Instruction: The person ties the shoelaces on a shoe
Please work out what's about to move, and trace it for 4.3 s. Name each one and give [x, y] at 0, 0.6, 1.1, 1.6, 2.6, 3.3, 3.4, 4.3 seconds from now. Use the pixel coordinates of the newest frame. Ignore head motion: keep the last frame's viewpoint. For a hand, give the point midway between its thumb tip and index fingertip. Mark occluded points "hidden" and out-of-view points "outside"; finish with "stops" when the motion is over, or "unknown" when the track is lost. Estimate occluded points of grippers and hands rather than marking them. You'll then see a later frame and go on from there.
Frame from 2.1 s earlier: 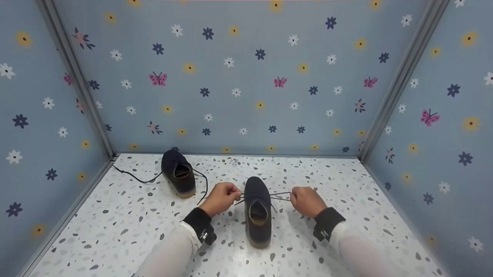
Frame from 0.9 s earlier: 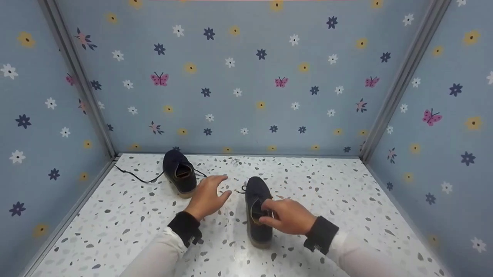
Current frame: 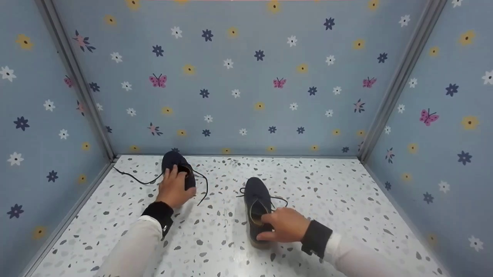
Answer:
navy lace-up shoe: [258, 211] [271, 192] [293, 175] [300, 174] stops
navy lace-up shoe: [178, 172] [179, 173] [178, 173] [179, 173] [200, 169] [216, 173] [219, 173] [233, 181]
left hand: [185, 176] [182, 177] [181, 178] [182, 177] [199, 182] [211, 189] [214, 190] [224, 199]
right hand: [256, 229] [276, 207] [293, 188] [298, 182] [298, 180] [267, 177] [261, 179] [257, 188]

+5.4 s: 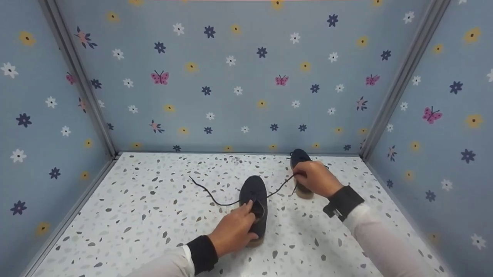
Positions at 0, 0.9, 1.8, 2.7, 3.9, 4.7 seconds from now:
left hand: [249, 226] [249, 213] [218, 201] [218, 201] [237, 169] [258, 174]

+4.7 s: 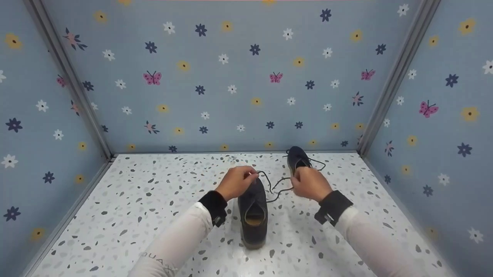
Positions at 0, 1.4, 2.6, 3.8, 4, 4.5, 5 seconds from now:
left hand: [253, 173] [250, 179] [259, 186] [254, 180] [256, 182] stops
right hand: [289, 178] [281, 160] [264, 141] [266, 193] [266, 199] [275, 193] [280, 186]

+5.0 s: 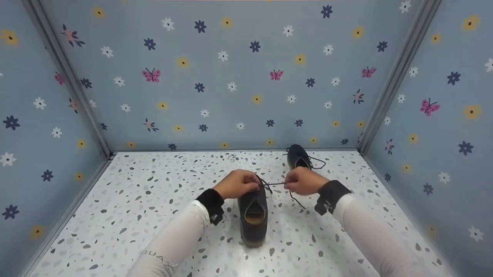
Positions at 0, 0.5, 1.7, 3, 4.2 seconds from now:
right hand: [280, 184] [287, 179] [307, 181] [265, 187] [256, 193]

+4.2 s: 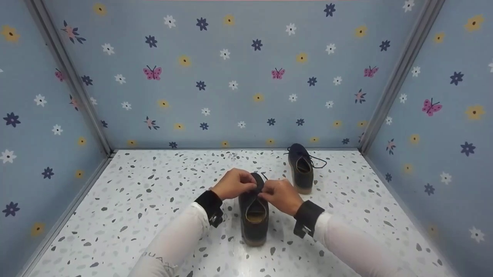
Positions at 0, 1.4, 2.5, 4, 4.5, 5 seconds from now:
right hand: [257, 192] [274, 180] [254, 181] [262, 169] [270, 158] [268, 161]

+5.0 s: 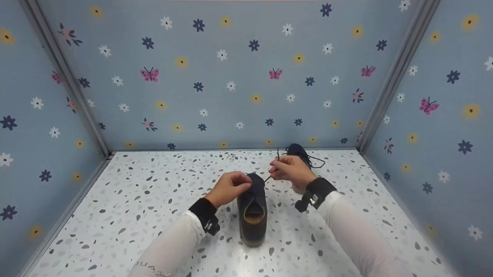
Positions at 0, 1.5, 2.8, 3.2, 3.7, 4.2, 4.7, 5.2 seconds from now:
left hand: [246, 180] [240, 173] [231, 170] [230, 171] [227, 175] [225, 179] [224, 179] [216, 181]
right hand: [266, 161] [271, 158] [276, 162] [281, 162] [283, 170] [283, 175] [283, 178] [280, 178]

